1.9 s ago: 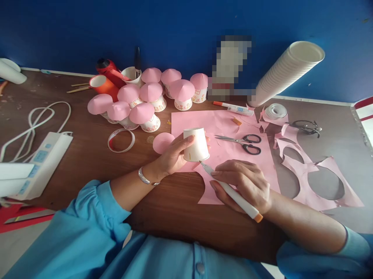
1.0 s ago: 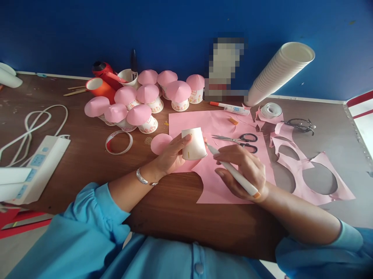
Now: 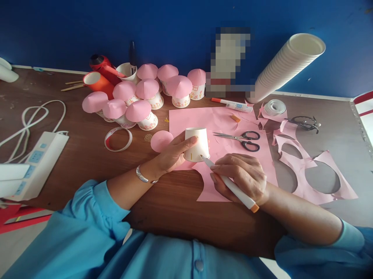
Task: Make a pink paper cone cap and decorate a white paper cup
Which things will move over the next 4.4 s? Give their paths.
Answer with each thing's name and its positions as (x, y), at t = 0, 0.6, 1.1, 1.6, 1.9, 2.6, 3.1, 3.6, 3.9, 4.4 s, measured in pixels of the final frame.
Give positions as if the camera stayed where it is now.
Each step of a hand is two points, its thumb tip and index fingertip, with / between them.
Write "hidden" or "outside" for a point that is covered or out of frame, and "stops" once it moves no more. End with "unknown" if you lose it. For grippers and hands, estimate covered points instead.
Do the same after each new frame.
white marker with orange end: (230, 184) (228, 184) (227, 183) (229, 188) (241, 185) (233, 184) (231, 184) (230, 184) (231, 185) (246, 166)
left hand: (198, 135)/(204, 136) (198, 136)/(204, 136) (199, 136)/(204, 135) (198, 138)/(203, 134) (194, 136)/(204, 134) (189, 135)/(208, 135) stops
right hand: (213, 171)/(213, 174) (212, 171)/(211, 175) (211, 170)/(209, 173) (213, 173)/(213, 180) (222, 170)/(221, 176) (216, 171)/(214, 174) (215, 170)/(213, 174) (214, 171)/(212, 174) (213, 171)/(212, 176) (221, 168)/(217, 159)

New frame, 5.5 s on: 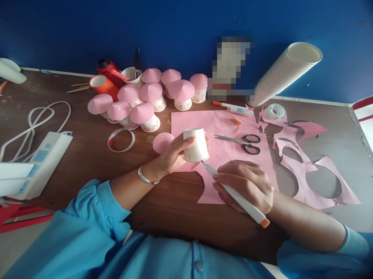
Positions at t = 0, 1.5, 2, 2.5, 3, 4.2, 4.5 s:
white marker with orange end: (235, 194) (227, 189) (226, 187) (227, 191) (239, 189) (231, 188) (229, 186)
left hand: (194, 137)/(205, 134) (200, 141)/(205, 138) (200, 141)/(205, 138) (199, 142)/(205, 137) (195, 140)/(205, 134) stops
right hand: (217, 181)/(213, 178) (212, 175)/(212, 177) (212, 176)/(212, 177) (212, 177)/(212, 182) (221, 173)/(220, 178) (215, 173)/(215, 178) (213, 174)/(212, 177)

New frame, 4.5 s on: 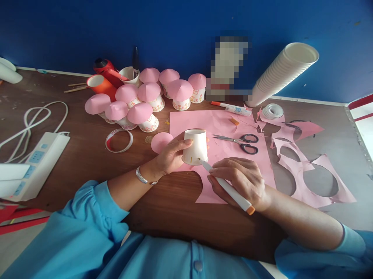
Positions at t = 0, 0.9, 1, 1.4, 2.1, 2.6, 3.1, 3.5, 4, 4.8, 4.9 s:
white marker with orange end: (227, 186) (234, 190) (234, 192) (238, 188) (226, 148) (226, 148) (232, 142) (231, 139) (229, 134) (236, 120) (239, 119)
orange marker cap: (234, 122) (234, 122) (234, 122) (234, 122) (234, 122) (234, 122) (234, 122) (234, 122) (234, 122) (218, 147) (215, 150)
left hand: (191, 139)/(205, 133) (188, 138)/(204, 131) (186, 137)/(203, 131) (181, 131)/(201, 129) (188, 135)/(204, 133) (193, 138)/(205, 133) (184, 132)/(204, 132) (199, 148)/(195, 128) (206, 156)/(201, 127) (200, 161)/(202, 152) (199, 162)/(200, 154)
right hand: (211, 173)/(210, 177) (217, 175)/(216, 181) (217, 176)/(216, 181) (220, 175)/(218, 177) (201, 167)/(211, 137) (204, 163)/(212, 137) (206, 159)/(220, 129) (215, 148)/(220, 129) (223, 140)/(219, 126) (236, 127)/(229, 120) (237, 124)/(231, 118)

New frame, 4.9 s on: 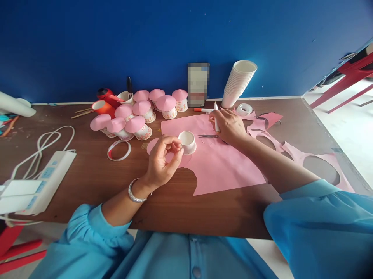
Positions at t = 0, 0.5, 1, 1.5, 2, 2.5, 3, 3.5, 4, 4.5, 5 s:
white paper cup: (187, 143) (187, 143) (187, 143) (187, 143) (187, 143) (187, 143) (187, 142) (187, 133) (185, 129) (191, 134) (187, 131)
white marker with orange end: (216, 119) (213, 158) (214, 159) (211, 164) (204, 160) (195, 153) (203, 133) stops
orange marker cap: (200, 145) (191, 161) (177, 150) (184, 159) (179, 159) (173, 155) (192, 129) hidden hidden hidden hidden
left hand: (183, 152)/(182, 144) (190, 158)/(186, 158) (176, 146)/(174, 149) (181, 152)/(179, 157) (181, 157)/(178, 158) (180, 159)/(177, 148) (192, 151)/(185, 131) (182, 125)/(192, 129) (177, 123)/(193, 127) (187, 133)/(187, 125) (185, 130)/(181, 123)
right hand: (215, 123)/(210, 119) (200, 166)/(195, 157) (206, 164)/(200, 156) (202, 168)/(197, 165) (197, 170)/(200, 159) (203, 156)/(200, 153) (211, 136)/(205, 136) (198, 147)/(199, 129) (188, 144)/(192, 114) (216, 117)/(211, 110) (212, 114)/(209, 114)

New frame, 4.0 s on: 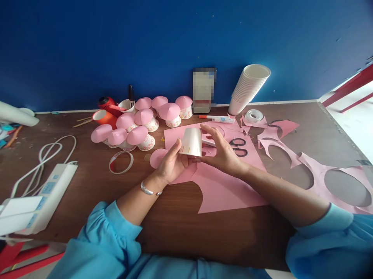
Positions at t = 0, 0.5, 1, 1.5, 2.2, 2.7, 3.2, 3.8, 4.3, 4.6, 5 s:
white paper cup: (191, 143) (197, 146) (193, 144) (191, 143) (191, 143) (193, 147) (194, 150) (194, 150) (194, 150) (191, 150) (197, 143)
white marker with red end: (214, 117) (215, 117) (212, 120) (210, 120) (207, 117) (205, 128) (209, 132) (209, 140) (260, 111) (207, 131) (212, 129)
red marker cap: (203, 116) (203, 116) (201, 117) (198, 118) (196, 120) (192, 120) (194, 127) (187, 143) (176, 135) (178, 138) (184, 140)
left hand: (182, 137)/(199, 139) (193, 146)/(192, 135) (190, 143)/(186, 133) (186, 142)/(181, 134) (184, 141)/(181, 134) (187, 142)/(182, 136) (183, 141)/(178, 133) (185, 143)/(186, 142) (178, 136)/(175, 139) (181, 139)/(179, 137) (181, 145)/(185, 139)
right hand: (194, 158)/(198, 126) (223, 124)/(218, 117) (218, 121)/(215, 121) (214, 121)/(210, 120) (207, 118)/(202, 117) (207, 128)/(202, 130) (211, 133)/(206, 133) (210, 141)/(206, 139) (244, 110)/(239, 111) (196, 162)/(196, 130) (199, 156)/(201, 132)

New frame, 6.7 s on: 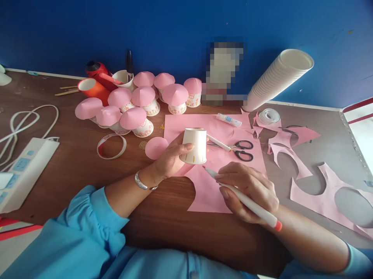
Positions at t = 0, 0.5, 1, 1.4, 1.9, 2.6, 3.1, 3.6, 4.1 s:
white marker with red end: (243, 198) (237, 194) (236, 192) stops
right hand: (223, 187)/(215, 181) (220, 178)/(215, 180) (219, 175)/(215, 179) (219, 174)/(214, 178) (217, 174)/(214, 177) (215, 177)/(212, 183) (218, 175)/(213, 180) stops

